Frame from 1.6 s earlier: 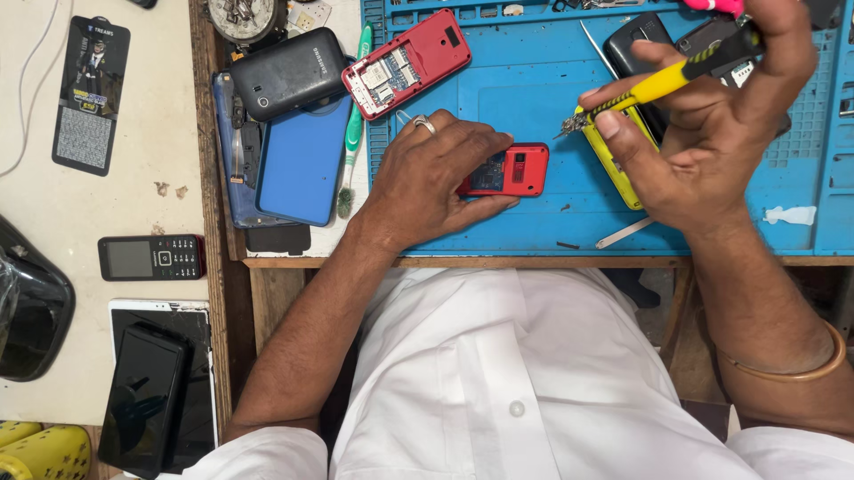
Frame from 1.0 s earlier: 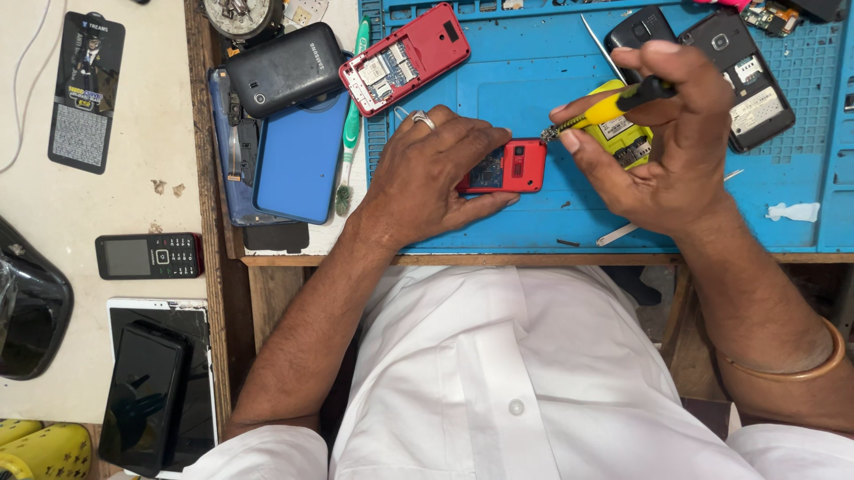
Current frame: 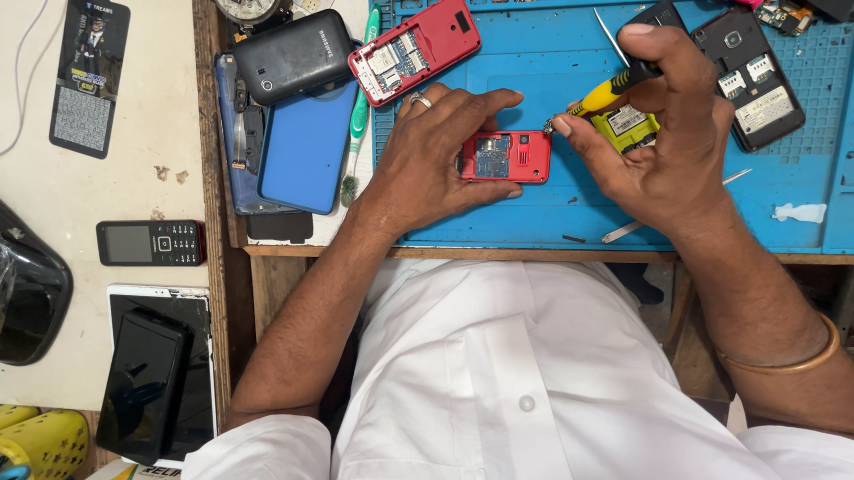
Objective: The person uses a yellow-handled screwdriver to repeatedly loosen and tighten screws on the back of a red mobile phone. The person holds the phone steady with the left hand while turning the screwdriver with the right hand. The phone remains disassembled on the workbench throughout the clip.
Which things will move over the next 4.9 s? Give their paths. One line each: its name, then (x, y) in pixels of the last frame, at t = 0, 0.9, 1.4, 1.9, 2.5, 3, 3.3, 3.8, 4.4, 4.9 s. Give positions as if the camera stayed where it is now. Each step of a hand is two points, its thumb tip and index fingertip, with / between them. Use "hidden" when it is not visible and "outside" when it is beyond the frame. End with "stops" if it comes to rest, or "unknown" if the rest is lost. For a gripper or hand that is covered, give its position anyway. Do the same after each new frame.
yellow and black screwdriver: (602, 96) (612, 83) (611, 87) (599, 95) (599, 104) (712, 28) (699, 35) (680, 47) stops
left hand: (518, 204)/(514, 101) (518, 203)/(517, 101) (520, 206)/(517, 112) (519, 205)/(516, 109) (520, 203)/(510, 130) (520, 203)/(516, 139) (529, 206)/(515, 137) (522, 219)/(522, 122) (525, 214)/(510, 123) (521, 181)/(504, 112)
right hand: (562, 117)/(637, 49) (569, 116)/(654, 35) (564, 116)/(651, 38) (573, 119)/(643, 44) (581, 124)/(647, 29) (660, 87)/outside (649, 97)/outside (637, 100)/(767, 1) (636, 98)/outside (631, 99)/outside

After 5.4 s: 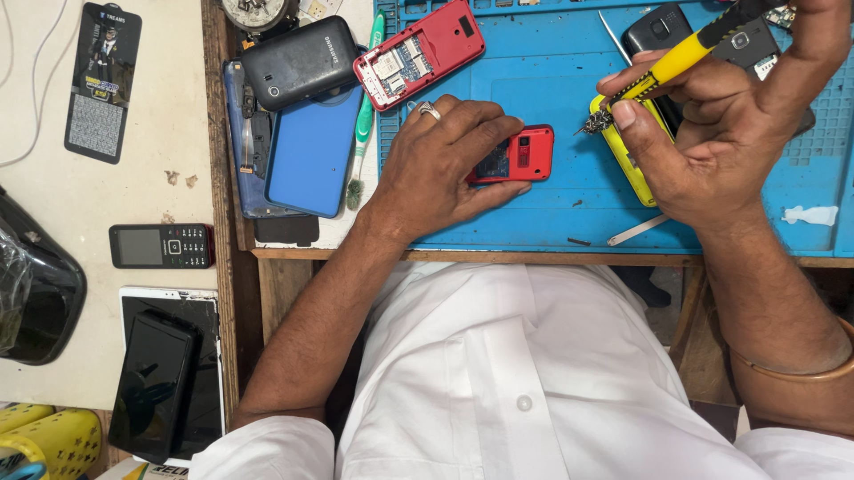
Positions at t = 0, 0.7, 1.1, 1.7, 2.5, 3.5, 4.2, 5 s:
yellow and black screwdriver: (679, 59) (641, 80) (611, 99) (596, 94) (592, 88) (587, 87) (588, 93) (694, 55)
left hand: (522, 193)/(516, 128) (525, 196)/(522, 133) (525, 198)/(521, 133) (529, 207)/(517, 135) stops
right hand: (630, 106)/(715, 3) (605, 120)/(718, 22) (581, 131)/(675, 49) (552, 123)/(650, 44) (555, 118)/(641, 38) (553, 124)/(641, 38) (564, 126)/(631, 39) (633, 101)/(779, 7)

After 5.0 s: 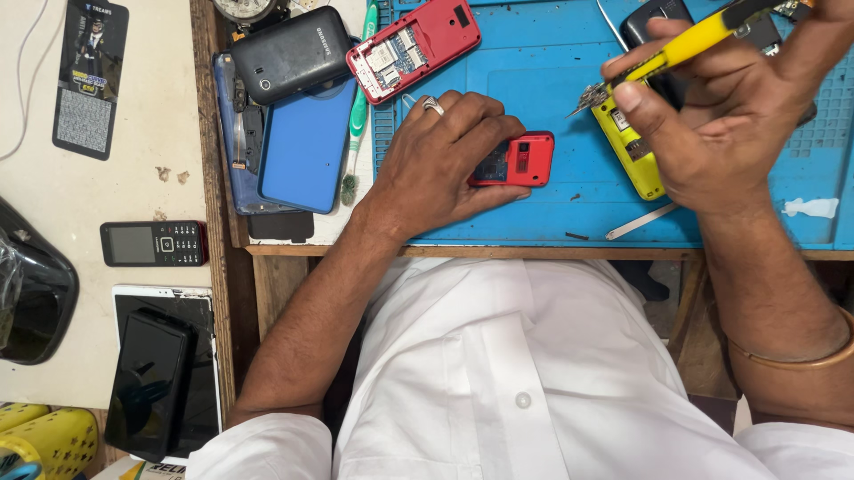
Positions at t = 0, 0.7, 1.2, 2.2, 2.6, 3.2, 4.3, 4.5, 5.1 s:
red phone with open back and speaker grille: (502, 160) (500, 154) (497, 143) (497, 143) (498, 142) (496, 137) (497, 138) (498, 138) (501, 129)
yellow and black screwdriver: (694, 40) (603, 107) (599, 105) (580, 123) (586, 119) (597, 125) (597, 120) (614, 121) (728, 48)
left hand: (525, 203)/(518, 133) (527, 193)/(512, 125) (528, 182)/(507, 112) (525, 179)/(506, 109) (526, 179)/(505, 107) (526, 171)/(503, 103) (526, 171)/(499, 98) (525, 175)/(499, 104) (523, 149)/(494, 71)
right hand: (631, 88)/outside (577, 152)/(650, 45) (567, 146)/(646, 43) (553, 150)/(606, 81) (562, 140)/(611, 57) (579, 144)/(626, 86) (565, 139)/(635, 74) (578, 138)/(665, 67) (665, 94)/(803, 22)

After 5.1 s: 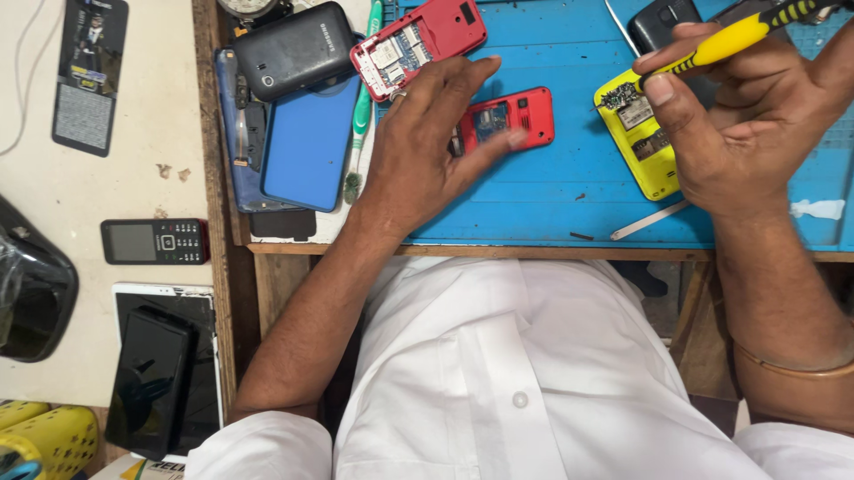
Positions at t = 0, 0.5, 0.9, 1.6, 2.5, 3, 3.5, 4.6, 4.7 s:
red phone with open back and speaker grille: (499, 124) (520, 140) (526, 145) (515, 129) (508, 138) stops
yellow and black screwdriver: (730, 40) (719, 44) (726, 43) (723, 35) (638, 56) (628, 76) (719, 34) (701, 41) (698, 43)
left hand: (521, 145)/(492, 65) (533, 187)/(507, 101) (479, 211)/(561, 123) (504, 174)/(477, 99) (493, 179)/(476, 104) (494, 187)/(473, 111) (493, 179)/(481, 119) (494, 177)/(476, 114) (494, 177)/(477, 112)
right hand: (666, 88)/(808, 13) (668, 91)/outside (663, 89)/(850, 9) (665, 78)/outside (601, 89)/outside (598, 92)/(681, 0) (662, 81)/outside (653, 78)/outside (657, 79)/outside

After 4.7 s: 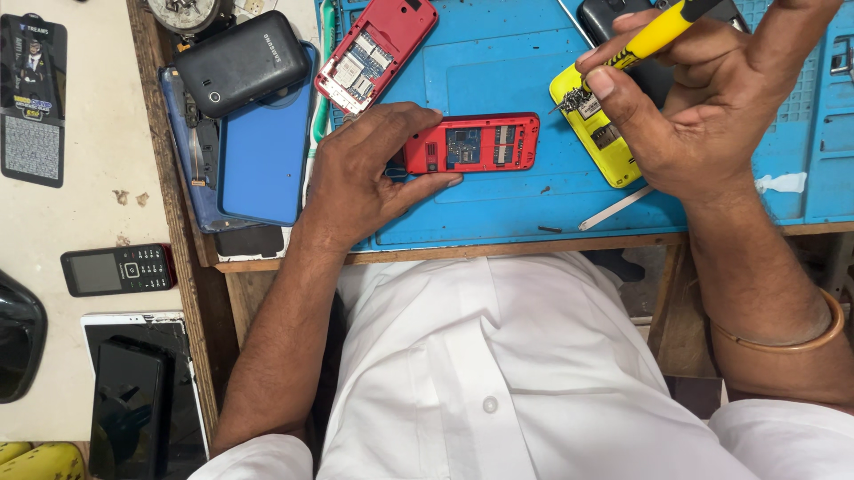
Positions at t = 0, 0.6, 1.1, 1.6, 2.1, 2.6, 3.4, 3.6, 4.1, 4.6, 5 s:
yellow and black screwdriver: (658, 33) (606, 55) (567, 63) (562, 63) (570, 51) (563, 65) (564, 71) (564, 73) (566, 73) (562, 78) (571, 59)
right hand: (617, 74)/outside (568, 86)/outside (538, 90)/(605, 4) (536, 85)/(598, 2) (543, 88)/outside (542, 97)/(603, 8) (543, 96)/(598, 23) (534, 100)/(598, 19) (543, 104)/(593, 27) (540, 100)/(590, 27) (531, 94)/outside

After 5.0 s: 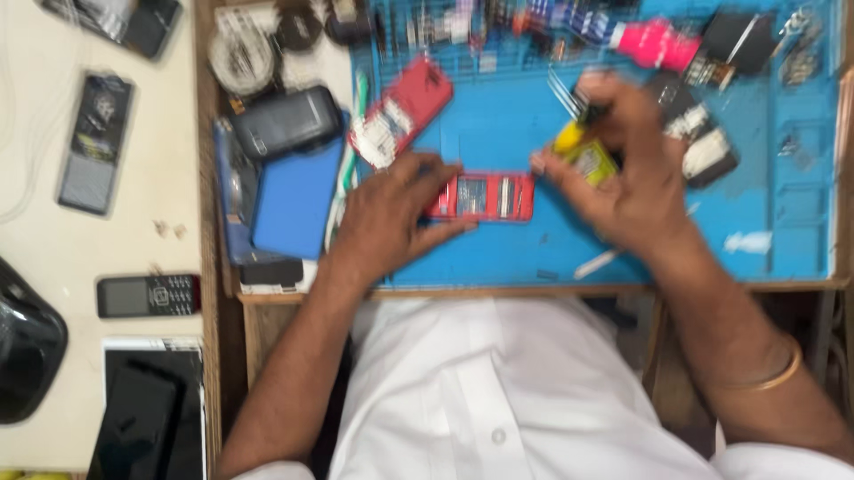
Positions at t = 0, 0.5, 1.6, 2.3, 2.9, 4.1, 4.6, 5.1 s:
yellow and black screwdriver: (571, 136) (561, 141) (559, 141) (569, 120) (557, 133) (612, 115) (587, 121) (561, 132)
right hand: (539, 161)/(593, 92) (540, 172)/(580, 92) (531, 169)/(585, 97) (541, 149)/(601, 74) (536, 155)/(578, 95) (583, 153)/(671, 66) (559, 150)/(629, 75) (534, 151)/(588, 84)

